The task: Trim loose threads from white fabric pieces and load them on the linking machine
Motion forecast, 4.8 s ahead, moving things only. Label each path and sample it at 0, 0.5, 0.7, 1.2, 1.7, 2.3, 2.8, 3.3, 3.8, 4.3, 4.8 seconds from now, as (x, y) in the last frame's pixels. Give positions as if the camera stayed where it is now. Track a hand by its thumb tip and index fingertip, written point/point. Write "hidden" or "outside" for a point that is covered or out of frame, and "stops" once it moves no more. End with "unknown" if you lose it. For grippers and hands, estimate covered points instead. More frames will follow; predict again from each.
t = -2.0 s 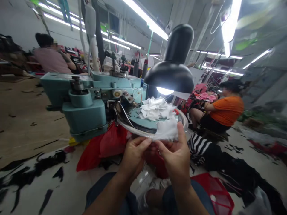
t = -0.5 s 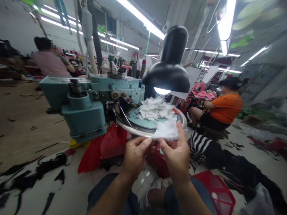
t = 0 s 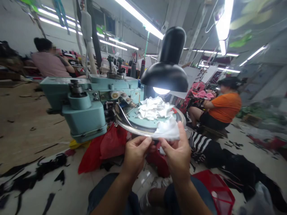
white fabric piece: (167, 130) (168, 132) (169, 129) (171, 132) (173, 130) (168, 128) (175, 133) (172, 131) (172, 133) (172, 130) (175, 133)
left hand: (152, 138)/(152, 140) (148, 138)/(150, 136) (150, 139)/(152, 137) (149, 140)/(153, 137) (161, 136)/(157, 134) (164, 134)/(158, 134) (166, 135)/(163, 136) (163, 134)/(159, 134) (163, 134)/(160, 134) (167, 133)/(163, 132) (167, 135)/(161, 134)
right hand: (161, 137)/(179, 123) (162, 140)/(178, 124) (167, 139)/(185, 124) (170, 140)/(186, 127) unknown

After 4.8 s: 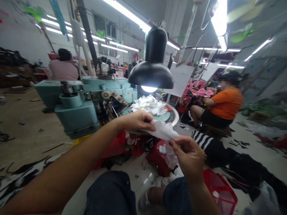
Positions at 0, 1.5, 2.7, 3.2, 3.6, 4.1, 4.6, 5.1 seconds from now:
white fabric piece: (163, 130) (163, 125) (167, 127) (168, 127) (166, 123) (166, 127) (167, 128) (167, 124)
left hand: (155, 131)/(150, 131) (158, 128)/(156, 128) (164, 131)/(162, 131) (165, 130)/(162, 130) (164, 126)/(161, 127) (157, 124)/(164, 126) (159, 125)/(167, 128) (170, 126)/(167, 126)
right hand: (172, 143)/(175, 142) (168, 137)/(166, 138) (176, 138)/(177, 138) (176, 137)/(178, 137) (174, 134)/(175, 133) (177, 133)/(179, 131) (179, 136)/(181, 133) (175, 130)/(174, 130)

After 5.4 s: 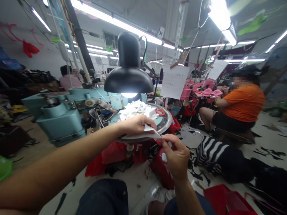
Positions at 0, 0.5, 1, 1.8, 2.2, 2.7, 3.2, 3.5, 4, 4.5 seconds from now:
left hand: (155, 133)/(154, 133) (159, 135)/(157, 134) (159, 133)/(158, 134) (161, 135)/(160, 135) (160, 133)/(159, 133) (161, 135)/(161, 135) (161, 133)/(158, 133) (161, 131)/(160, 132) (163, 130)/(159, 131) (164, 130)/(160, 131)
right hand: (162, 139)/(162, 139) (161, 140)/(160, 140) (162, 139)/(161, 138) (163, 139)/(162, 139) (162, 137)/(162, 137) (164, 139)/(164, 139) (161, 136)/(162, 129) (162, 136)/(160, 136) (160, 135)/(159, 136) (162, 133)/(160, 136)

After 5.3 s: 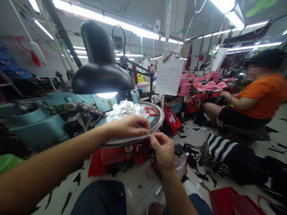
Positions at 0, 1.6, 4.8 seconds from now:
white fabric piece: (133, 139) (132, 139) (127, 125)
right hand: (150, 136)/(150, 140) (149, 136)/(149, 140) outside

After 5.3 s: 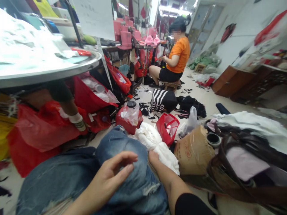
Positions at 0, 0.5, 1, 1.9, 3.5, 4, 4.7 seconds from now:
bundle of white fabric: (157, 148) (159, 144) (156, 144) (158, 143) (155, 142) (161, 145) (164, 143)
left hand: (133, 163)/(136, 156) (147, 140)/(148, 139) (122, 156)/(122, 153) (129, 155)/(129, 153) (132, 161)/(138, 159) (134, 160)/(139, 158) (134, 160)/(138, 158)
right hand: (145, 152)/(147, 150) (158, 136)/(159, 134) (155, 145)/(157, 143) (159, 134)/(160, 133) (160, 138)/(161, 136) (164, 154)/(165, 150) (153, 137)/(154, 135)

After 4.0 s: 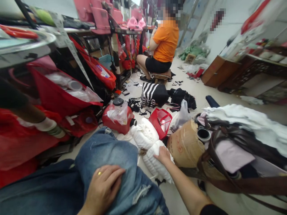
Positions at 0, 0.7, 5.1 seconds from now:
bundle of white fabric: (152, 148) (153, 150) (91, 195)
left hand: (119, 175)/(125, 171) (119, 174)/(123, 171) (118, 156)/(117, 155)
right hand: (156, 153)/(157, 149) (143, 138)/(145, 135) (128, 126)/(126, 119)

